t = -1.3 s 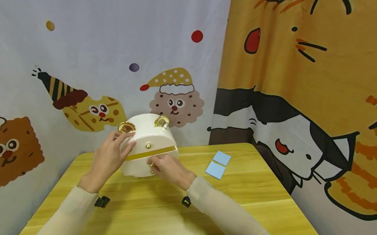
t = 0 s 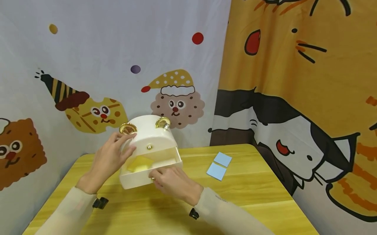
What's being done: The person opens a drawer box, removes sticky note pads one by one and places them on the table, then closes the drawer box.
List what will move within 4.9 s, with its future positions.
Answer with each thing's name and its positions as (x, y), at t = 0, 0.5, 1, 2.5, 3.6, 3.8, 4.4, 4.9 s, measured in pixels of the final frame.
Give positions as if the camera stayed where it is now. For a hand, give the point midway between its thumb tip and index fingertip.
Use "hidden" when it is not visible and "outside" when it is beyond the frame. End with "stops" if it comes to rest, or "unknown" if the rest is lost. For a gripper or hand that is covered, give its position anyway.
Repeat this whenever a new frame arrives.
white drawer with gold knob: (151, 169) (151, 171) (151, 174) (152, 178) stops
right hand: (153, 180) (153, 184) (154, 187) (156, 195) (150, 174) (149, 169) (144, 167) (141, 173)

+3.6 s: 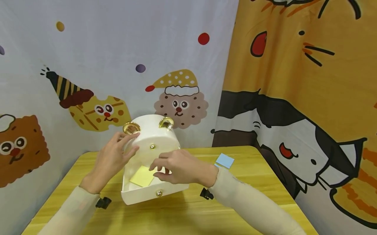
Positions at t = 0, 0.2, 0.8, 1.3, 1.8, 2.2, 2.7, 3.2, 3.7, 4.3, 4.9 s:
right hand: (154, 174) (153, 169) (147, 167) (144, 173) (144, 178) (145, 182) (147, 182) (147, 182) (149, 183) (147, 179) (143, 173)

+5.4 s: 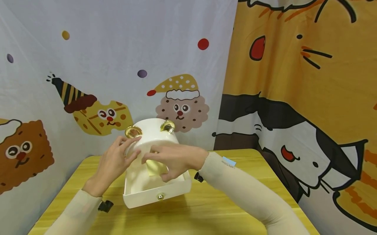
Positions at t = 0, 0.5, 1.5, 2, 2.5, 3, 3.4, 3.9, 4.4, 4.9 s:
yellow sticky note pad: (156, 167) (165, 165) (182, 165) (190, 165) (199, 166) (207, 167) (213, 168) (218, 168) (225, 169) (230, 170)
right hand: (153, 171) (162, 168) (178, 168) (187, 168) (196, 168) (204, 170) (209, 170) (216, 170) (222, 170) (227, 171)

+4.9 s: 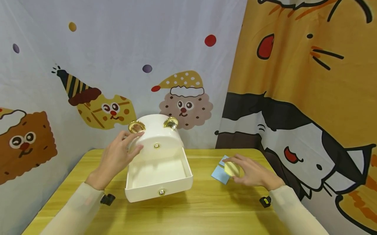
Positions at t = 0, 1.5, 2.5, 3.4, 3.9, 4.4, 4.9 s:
yellow sticky note pad: (232, 169) (242, 170) stops
right hand: (230, 170) (241, 171) stops

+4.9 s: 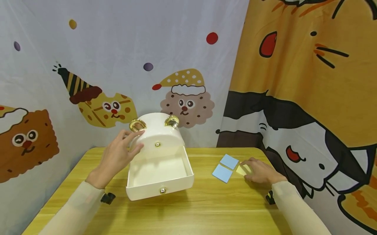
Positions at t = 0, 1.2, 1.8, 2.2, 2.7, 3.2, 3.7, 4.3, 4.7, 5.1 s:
right hand: (243, 171) (244, 169) (234, 168) (222, 173) (211, 175) (201, 182) (189, 190) (171, 198) (168, 199) (163, 199)

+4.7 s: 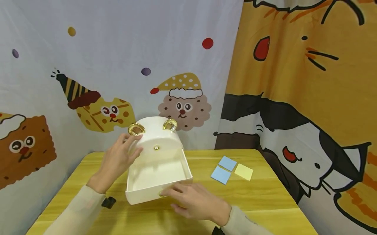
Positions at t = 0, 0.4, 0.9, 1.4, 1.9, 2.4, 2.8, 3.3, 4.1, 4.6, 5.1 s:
white drawer with gold knob: (159, 178) (159, 178) (159, 178) (159, 178) (159, 178) (159, 178) (159, 178) (159, 177) (158, 175) (158, 173) (157, 170)
right hand: (167, 201) (163, 202) (162, 201) (162, 200) (162, 198) (162, 197) (162, 196) (161, 195) (161, 191) (160, 187) (159, 183)

